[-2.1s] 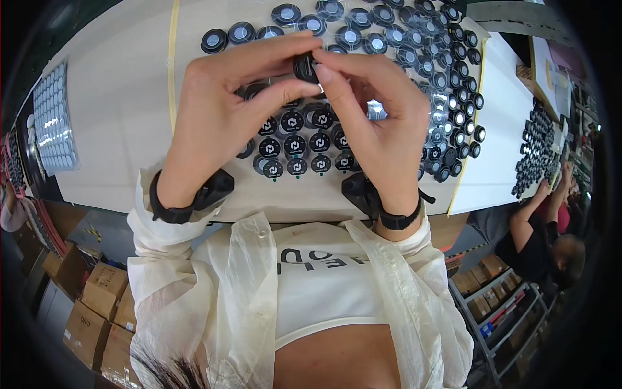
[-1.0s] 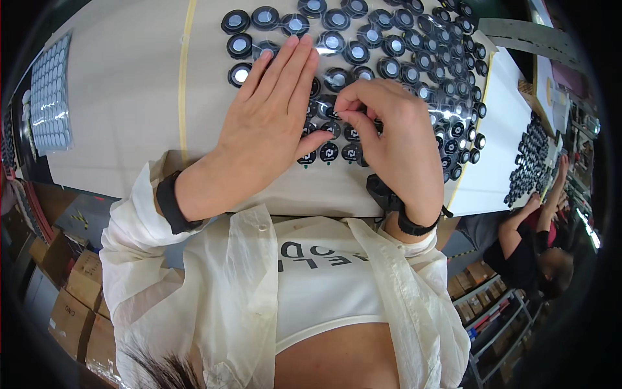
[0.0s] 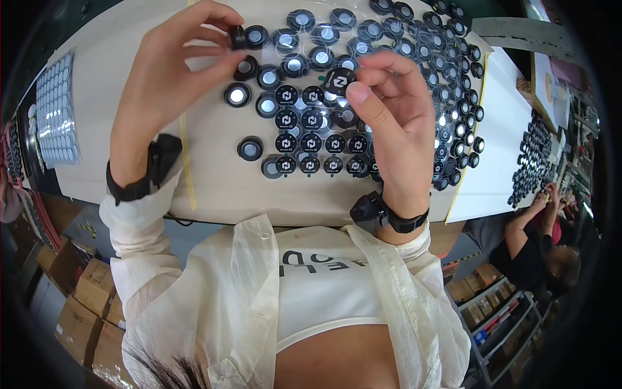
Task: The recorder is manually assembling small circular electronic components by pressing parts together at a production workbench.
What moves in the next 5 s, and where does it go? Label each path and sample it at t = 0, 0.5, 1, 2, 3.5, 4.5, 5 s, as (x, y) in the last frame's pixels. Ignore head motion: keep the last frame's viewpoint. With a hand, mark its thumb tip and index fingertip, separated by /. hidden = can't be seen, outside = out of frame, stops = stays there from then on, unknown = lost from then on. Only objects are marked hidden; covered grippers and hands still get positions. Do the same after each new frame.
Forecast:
round black component: (236, 38) (335, 78) (340, 87) hidden hidden hidden hidden
round black component: (256, 37) (256, 37) (256, 37) (256, 37) (256, 37) (307, 89) (316, 83)
clear sheet of logo stickers: (330, 105) (330, 105) (330, 105) (330, 105) (332, 107) (335, 120) (335, 120)
round black logo sticker: (339, 82) (352, 88) (345, 89) hidden hidden hidden hidden
round black logo sticker: (313, 96) (313, 96) (313, 96) (313, 96) (334, 120) (342, 92) (332, 87)
left hand: (232, 62)/(244, 19) (319, 108)/(338, 55) (314, 109)/(337, 61) outside (307, 128)/(315, 41) (294, 119)/(298, 63) (300, 103)/(303, 57)
right hand: (353, 94)/(359, 70) (365, 99)/(370, 77) (361, 100)/(362, 76) (405, 62)/(415, 45) (358, 121)/(364, 111) (353, 105)/(359, 75) (341, 96)/(346, 79)

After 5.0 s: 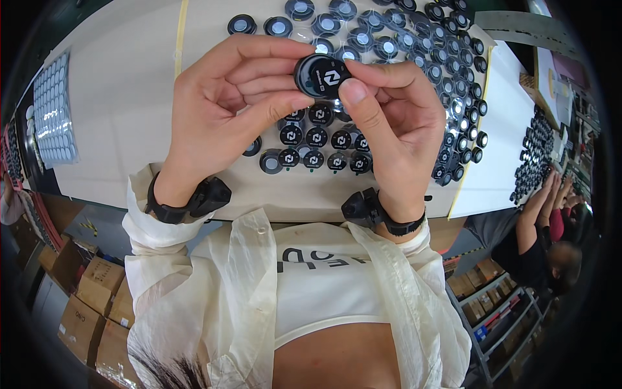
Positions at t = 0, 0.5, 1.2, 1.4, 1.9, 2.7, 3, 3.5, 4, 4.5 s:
round black component: (315, 75) (318, 74) (306, 46) hidden hidden hidden hidden hidden hidden hidden
round black component: (242, 26) (242, 26) (242, 26) (242, 26) (242, 26) (242, 26) (242, 26) (242, 26) (237, 25) (304, 66)
clear sheet of logo stickers: (335, 115) (335, 115) (335, 115) (335, 115) (319, 108) (319, 106) (319, 112) (338, 96) (343, 110) (343, 110)
round black logo sticker: (330, 78) (326, 76) (306, 48) hidden hidden hidden hidden hidden hidden hidden
round black logo sticker: hidden hidden hidden hidden hidden hidden (313, 110) (333, 105) (333, 76) (341, 76)
left hand: (297, 96)/(300, 48) (297, 93)/(297, 43) (296, 71)/(298, 23) outside (290, 59)/(312, 12) (293, 112)/(316, 27) (292, 113)/(312, 26) (296, 115)/(315, 32) (245, 32)/(243, 3) (289, 92)/(301, 39)
right hand: (340, 87)/(345, 70) (333, 86)/(339, 70) (323, 82)/(327, 54) (341, 73)/(343, 34) (311, 88)/(315, 80) (334, 99)/(336, 83) (313, 88)/(319, 78) (350, 101)/(359, 93) (342, 84)/(353, 68) (355, 88)/(355, 61)

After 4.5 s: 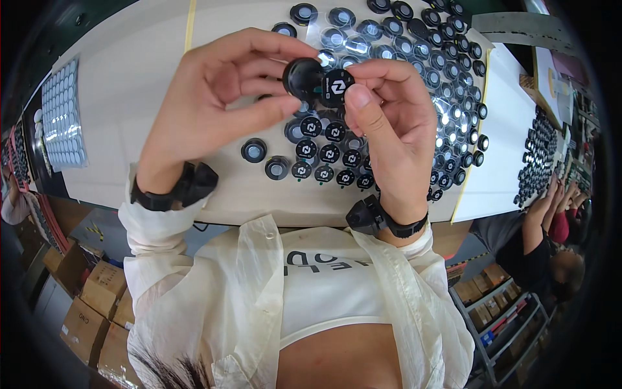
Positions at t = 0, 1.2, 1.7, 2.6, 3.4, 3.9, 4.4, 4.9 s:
round black component: (303, 78) (321, 74) hidden hidden hidden hidden hidden hidden
round black component: (242, 73) (242, 73) (242, 73) (242, 73) (240, 67) (312, 91) (320, 89) (317, 83)
clear sheet of logo stickers: (342, 119) (342, 119) (342, 119) (341, 95) (347, 121) stops
round black logo sticker: (337, 87) (327, 74) hidden hidden hidden hidden hidden hidden
round black logo sticker: (310, 126) (310, 126) (310, 126) (303, 133) (336, 95) (327, 96) (326, 90) (322, 83)
left hand: (290, 103)/(300, 51) (312, 94)/(314, 48) outside (304, 154)/(318, 79) (238, 84)/(247, 50) (311, 119)/(316, 61) (315, 108)/(315, 57) (309, 99)/(312, 54)
right hand: (350, 97)/(351, 72) (332, 85)/(337, 68) (347, 82)/(346, 59) (329, 135)/(331, 131) (356, 96)/(367, 74) (341, 103)/(344, 81) (336, 99)/(339, 78) (328, 94)/(338, 76)

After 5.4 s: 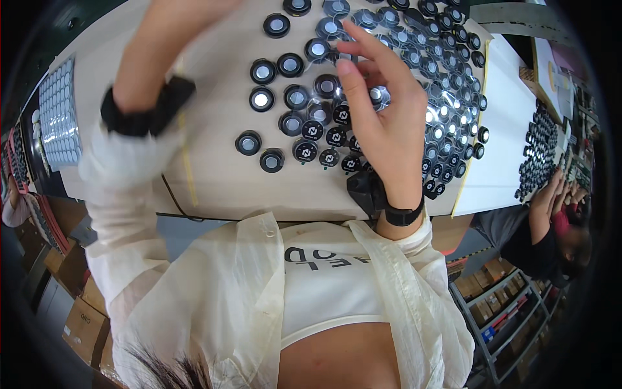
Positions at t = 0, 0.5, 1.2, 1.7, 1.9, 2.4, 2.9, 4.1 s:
round black component: (276, 25) (276, 25) hidden hidden hidden hidden hidden (315, 82)
clear sheet of logo stickers: (342, 109) (346, 111) (355, 96) (355, 97) (353, 97) (364, 76) (370, 76) (377, 57)
round black logo sticker: hidden hidden hidden (333, 100) (332, 101) (319, 110) (372, 97) (324, 85)
left hand: outside (256, 14)/outside (286, 156)/(308, 131) (296, 141)/(313, 118) (294, 139)/(309, 116) (294, 143)/(316, 121) (292, 154)/(311, 131) (293, 99)/(307, 51)
right hand: (347, 64)/(348, 33) (333, 127)/(334, 106) (342, 99)/(345, 86) (341, 99)/(347, 84) (341, 99)/(348, 88) (340, 108)/(345, 105) (379, 105)/(394, 95) (338, 89)/(337, 67)

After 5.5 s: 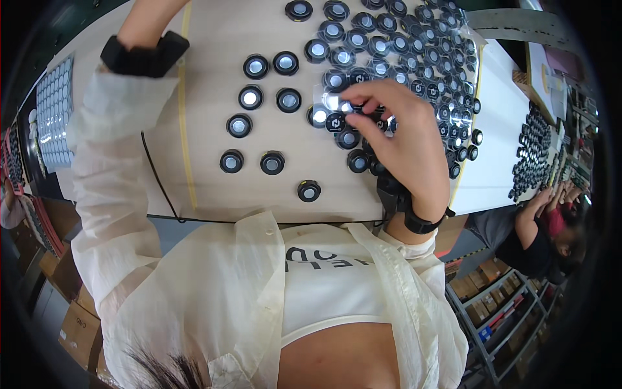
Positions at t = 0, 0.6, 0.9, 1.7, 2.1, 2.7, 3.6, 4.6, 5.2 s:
round black component: (256, 66) (256, 66) (268, 63) (318, 56) (339, 71) (340, 75) hidden hidden hidden
round black component: (309, 191) (309, 191) (309, 191) (309, 191) (309, 191) (309, 191) (309, 191) (316, 186) (311, 126)
round black component: (272, 163) (272, 163) (272, 163) (272, 163) (272, 163) (272, 163) (272, 163) (277, 156) (296, 89)
clear sheet of logo stickers: (379, 78) (381, 78) (392, 59) (392, 59) (392, 59) (392, 59) (392, 59) (383, 76) (387, 68)
round black logo sticker: (335, 123) (334, 124) (360, 148) (350, 81) (349, 78) (345, 77) hidden hidden hidden
left hand: outside (310, 134)/(340, 79) (294, 115)/(330, 52) (301, 72)/(320, 36) (325, 98)/(336, 48) (321, 98)/(332, 53) outside (291, 199)/(322, 187) (276, 156)/(254, 90)
right hand: (359, 117)/(356, 90) (345, 127)/(348, 119) (368, 158)/(375, 149) (361, 88)/(362, 71) (361, 81)/(362, 70) (355, 78)/(358, 68) (365, 81)/(361, 55) (364, 116)/(363, 95) (361, 107)/(361, 86)

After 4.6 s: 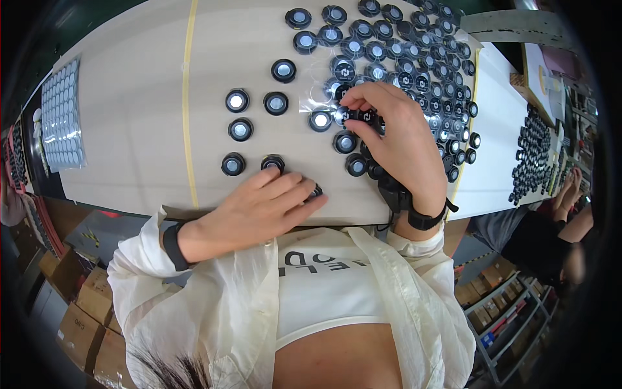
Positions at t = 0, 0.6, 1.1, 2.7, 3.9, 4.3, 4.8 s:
round black component: (240, 129) (240, 129) (257, 88) (252, 88) (335, 91) (337, 88) (329, 75)
round black component: (312, 193) (304, 133) stops
round black component: (272, 164) (289, 97) (289, 97) (289, 97) hidden hidden hidden
round black component: (233, 164) (233, 164) (264, 111) (264, 113) hidden hidden hidden
round black component: (237, 100) (237, 100) (267, 65) stops
round black logo sticker: hidden hidden hidden (357, 88) (342, 95) (339, 91) (330, 77)
left hand: (289, 206)/(318, 193) (271, 164)/(247, 100) (275, 119)/(268, 56) (240, 110)/(256, 70) (313, 113)/(336, 69) (317, 111)/(338, 66) (309, 93)/(329, 54)
right hand: (357, 120)/(355, 100) (354, 112)/(352, 91) (358, 125)/(354, 103) (367, 96)/(376, 83) (356, 99)/(353, 82) (350, 96)/(350, 81) (340, 93)/(343, 72)

